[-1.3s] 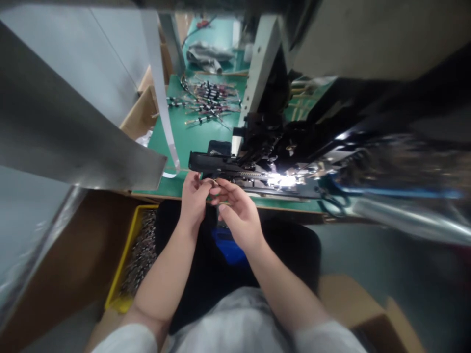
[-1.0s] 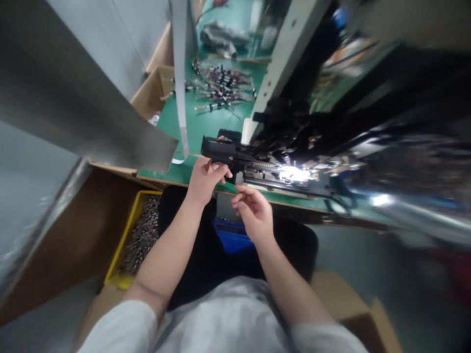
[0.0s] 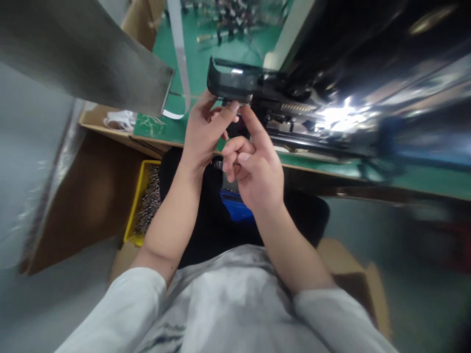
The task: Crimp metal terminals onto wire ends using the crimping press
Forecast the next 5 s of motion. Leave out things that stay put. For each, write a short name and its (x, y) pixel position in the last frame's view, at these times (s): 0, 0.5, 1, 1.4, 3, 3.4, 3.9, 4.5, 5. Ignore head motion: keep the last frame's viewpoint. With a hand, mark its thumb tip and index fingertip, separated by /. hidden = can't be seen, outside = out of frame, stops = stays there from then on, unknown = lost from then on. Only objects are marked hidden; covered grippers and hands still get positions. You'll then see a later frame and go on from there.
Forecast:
metal terminal strip: (228, 101) (227, 102) (224, 100) (224, 100) (218, 98) (218, 96) (217, 94) (220, 97) (220, 99)
left hand: (244, 105)/(234, 94) (238, 106)/(230, 92) (211, 88)/(209, 102) (204, 84)/(211, 105) (227, 97)/(225, 103) (228, 94)/(227, 106) unknown
right hand: (237, 146)/(243, 107) (237, 148)/(244, 110) (232, 147)/(237, 113) (225, 145)/(227, 111) (234, 114)/(216, 111) (233, 100)/(217, 109) (206, 113)/(196, 120) (220, 112)/(202, 116) (214, 110)/(199, 115)

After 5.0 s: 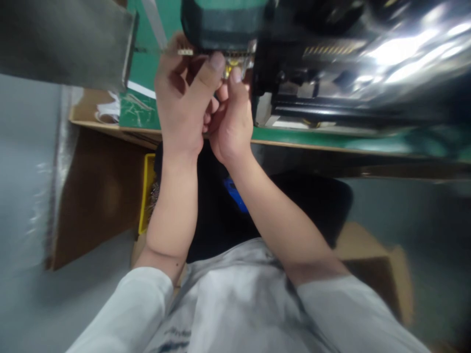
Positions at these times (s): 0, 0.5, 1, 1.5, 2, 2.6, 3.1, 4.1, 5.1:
metal terminal strip: (206, 53) (203, 50) (200, 51) (218, 49) (222, 49) (217, 57) stops
left hand: (226, 47)/(218, 59) (224, 41)/(211, 63) (221, 49)/(209, 59) (230, 77)/(221, 39) (234, 84)/(224, 61) (226, 161)/(224, 142) (241, 163)/(248, 150) unknown
right hand: (201, 74)/(186, 88) (246, 74)/(207, 95) (241, 65)/(205, 94) (269, 194)/(262, 174) (307, 205)/(308, 198) (337, 205)/(337, 192) (335, 218)/(346, 203) (314, 190)/(332, 177) (316, 208)/(316, 193)

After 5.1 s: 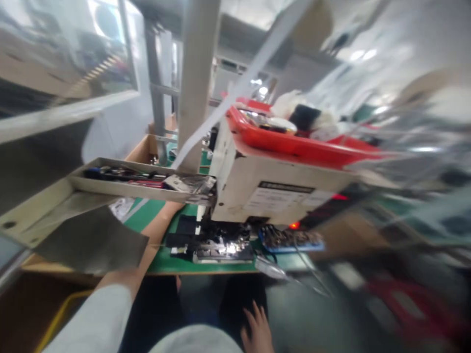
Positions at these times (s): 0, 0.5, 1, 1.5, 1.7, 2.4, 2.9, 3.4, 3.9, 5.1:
short black multi-wire cable: hidden (171, 216) (144, 291) outside (191, 352) (218, 283) (225, 288) (219, 348) outside (230, 258)
right hand: (246, 330)/(243, 311) outside/(221, 343) outside outside/(202, 344) outside/(193, 352) (223, 280)/(222, 283) (234, 283)/(233, 291) (227, 341)/(228, 351) (234, 350)/outside (234, 258)/(231, 253)

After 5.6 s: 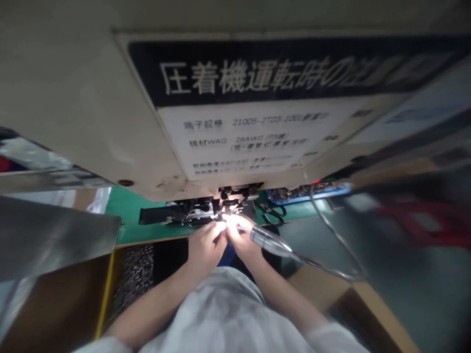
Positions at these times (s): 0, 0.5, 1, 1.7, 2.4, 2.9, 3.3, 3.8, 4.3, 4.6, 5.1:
short black multi-wire cable: (224, 223) (225, 223) (224, 224) (223, 226) (225, 253) (219, 278) (222, 283) (220, 293) stops
left hand: (222, 230)/(226, 225) (224, 230)/(228, 225) (223, 229)/(226, 225) (221, 232)/(224, 226) (223, 256)/(227, 254) (218, 283)/(222, 282) (221, 286)/(225, 285) (220, 296)/(224, 295) (220, 297)/(223, 295) (219, 298)/(224, 297) (218, 301)/(223, 298)
right hand: (226, 222)/(223, 216) (228, 222)/(223, 218) (227, 222)/(223, 217) (227, 228)/(223, 220) (232, 256)/(225, 248) (226, 282)/(218, 274) (230, 287)/(222, 280) (228, 296)/(221, 289) stops

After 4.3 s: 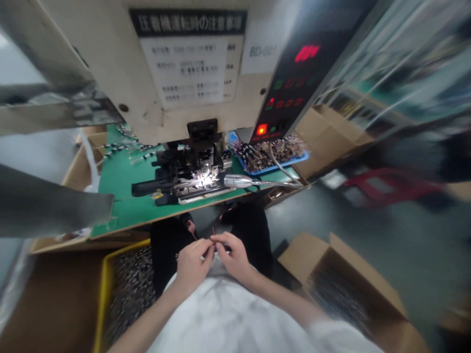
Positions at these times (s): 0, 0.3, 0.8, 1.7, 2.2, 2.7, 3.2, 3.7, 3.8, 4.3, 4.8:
short black multi-wire cable: (212, 244) (213, 243) (212, 245) (209, 243) (207, 229) (203, 206) (212, 191) (210, 187) stops
left hand: (212, 247)/(216, 247) (212, 248)/(216, 248) (211, 249)/(215, 248) (204, 243)/(208, 243) (202, 231)/(205, 231) (197, 207)/(201, 210) (210, 193)/(215, 196) (209, 192)/(214, 192) stops
right hand: (218, 243)/(210, 239) (218, 244)/(211, 239) (217, 246)/(210, 241) (272, 214)/(270, 199) (272, 134)/(270, 106) (237, 229)/(232, 230) (215, 191)/(215, 191) (211, 187)/(207, 182) (211, 186)/(207, 182) (211, 184)/(207, 181) (210, 188)/(209, 186)

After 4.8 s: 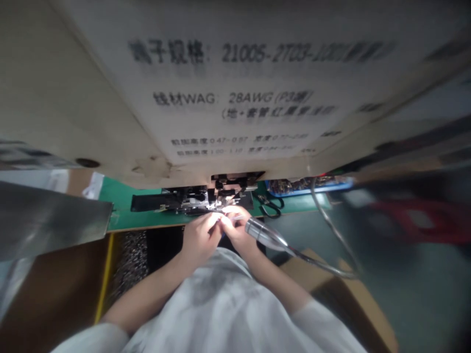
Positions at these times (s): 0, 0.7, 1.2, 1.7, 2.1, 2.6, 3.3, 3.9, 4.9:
left hand: (218, 222)/(225, 220) (216, 219)/(221, 213) (217, 219)/(220, 213) (218, 219)/(220, 212) (220, 219)/(223, 216) (217, 217)/(221, 212) (217, 217)/(221, 212) (218, 218)/(223, 214) (220, 218)/(225, 216)

